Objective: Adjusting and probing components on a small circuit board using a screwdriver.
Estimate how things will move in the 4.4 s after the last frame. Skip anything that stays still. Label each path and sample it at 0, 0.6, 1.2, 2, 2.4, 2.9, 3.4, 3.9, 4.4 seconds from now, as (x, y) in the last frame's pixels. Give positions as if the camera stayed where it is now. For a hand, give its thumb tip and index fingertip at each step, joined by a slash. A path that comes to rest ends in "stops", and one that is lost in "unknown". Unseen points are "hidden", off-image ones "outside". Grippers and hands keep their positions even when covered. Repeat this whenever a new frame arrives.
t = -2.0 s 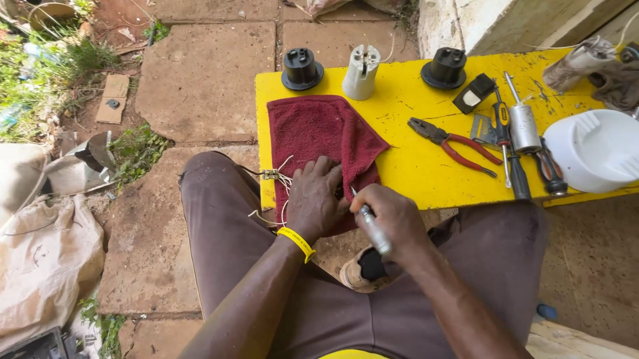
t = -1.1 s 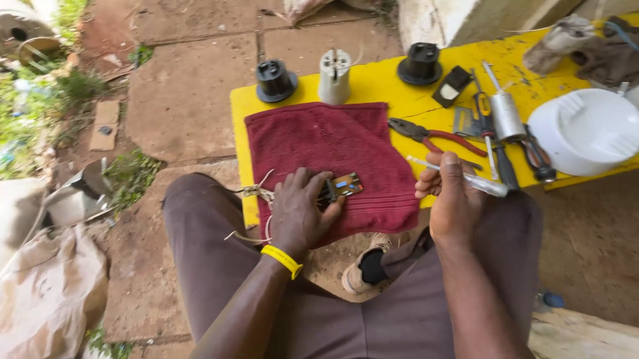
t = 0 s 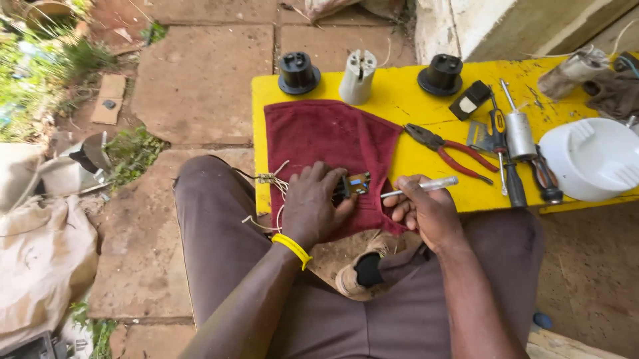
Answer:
clear-handled tester screwdriver: (423, 186) (397, 195) (388, 208) (381, 207) (391, 217) (389, 212) (384, 217) (376, 210) (380, 220)
small circuit board with wires: (352, 185) (333, 196) (335, 199) (335, 195) (337, 189) stops
dark red towel: (329, 158) (316, 163) (317, 164) (317, 163) stops
right hand: (401, 179)/(397, 187) (381, 188)/(371, 186) (363, 199)/(362, 192) (357, 196)/(358, 191) (365, 207)/(364, 203) (365, 203)/(363, 199) (356, 201)/(356, 195) (356, 199)/(355, 195) (351, 203)/(350, 199)

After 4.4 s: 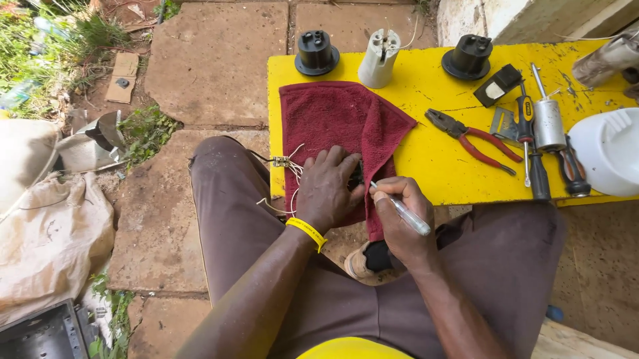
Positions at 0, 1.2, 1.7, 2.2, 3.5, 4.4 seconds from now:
clear-handled tester screwdriver: (403, 210) (428, 199) (410, 213) (395, 220) (374, 193) (390, 186)
right hand: (374, 191)/(373, 187) (415, 182)/(398, 179) (388, 209)/(397, 183) (380, 230)/(380, 205) (387, 207)/(376, 182) (407, 198)/(398, 177)

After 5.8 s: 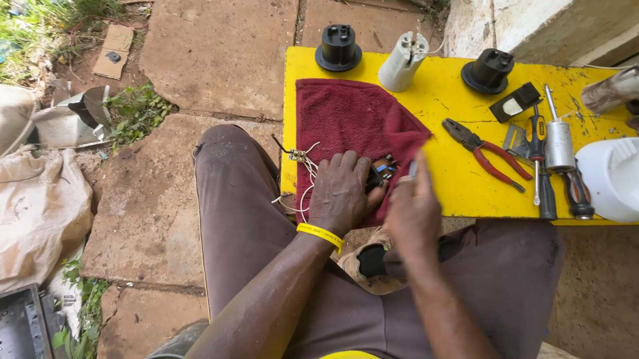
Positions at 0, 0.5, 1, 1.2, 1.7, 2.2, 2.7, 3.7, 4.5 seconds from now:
clear-handled tester screwdriver: (412, 170) (391, 181) (385, 177) (384, 173) (423, 169) (392, 172) (393, 145) (491, 174) (486, 196)
small circuit board with wires: (381, 171) (372, 175) (369, 177) (372, 179) (388, 171) (369, 176) (374, 178) (389, 172) (436, 202)
dark red towel: (353, 138) (357, 138) (353, 137) (356, 138) (365, 137) (354, 138) (357, 142) (374, 152) (374, 157)
left hand: (378, 190)/(368, 165) (384, 184)/(371, 160) (380, 185)/(367, 161) (381, 187)/(370, 161) (376, 188)/(371, 159) (379, 186)/(373, 160) (378, 192)/(370, 168) (383, 190)/(380, 157) (438, 228)/(423, 188)
right hand: (401, 183)/(407, 152) (401, 192)/(392, 176) (394, 187)/(382, 163) (390, 189)/(387, 168) (392, 176)/(398, 167) (375, 185)/(381, 172) (386, 159)/(384, 156) (472, 178)/(480, 172) (456, 207)/(455, 200)

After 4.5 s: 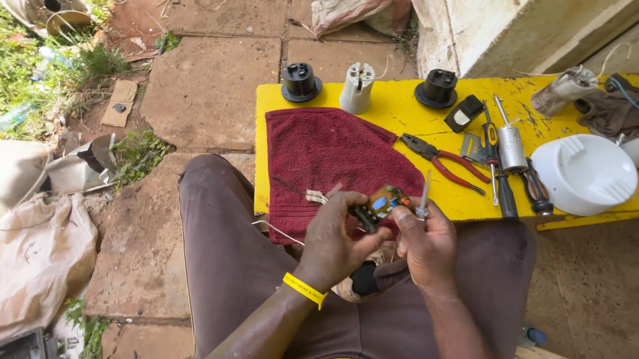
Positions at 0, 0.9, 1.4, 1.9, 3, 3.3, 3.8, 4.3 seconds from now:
clear-handled tester screwdriver: (424, 197) (429, 245) (442, 246) (453, 267) (418, 246) (411, 245) (406, 248) (398, 250)
small circuit board with wires: (380, 206) (347, 243) (352, 237) (362, 243) (357, 231) (351, 226) stops
left hand: (383, 229)/(364, 194) (358, 268)/(350, 225) (368, 259)/(360, 230) (380, 265)/(369, 238) (374, 263)/(370, 228) stops
right hand: (400, 209)/(401, 204) (428, 269)/(438, 250) (441, 266)/(451, 247) (482, 265)/(475, 251) (439, 243)/(437, 235) (431, 245)/(430, 237) (417, 250)/(424, 239) (409, 251)/(418, 242)

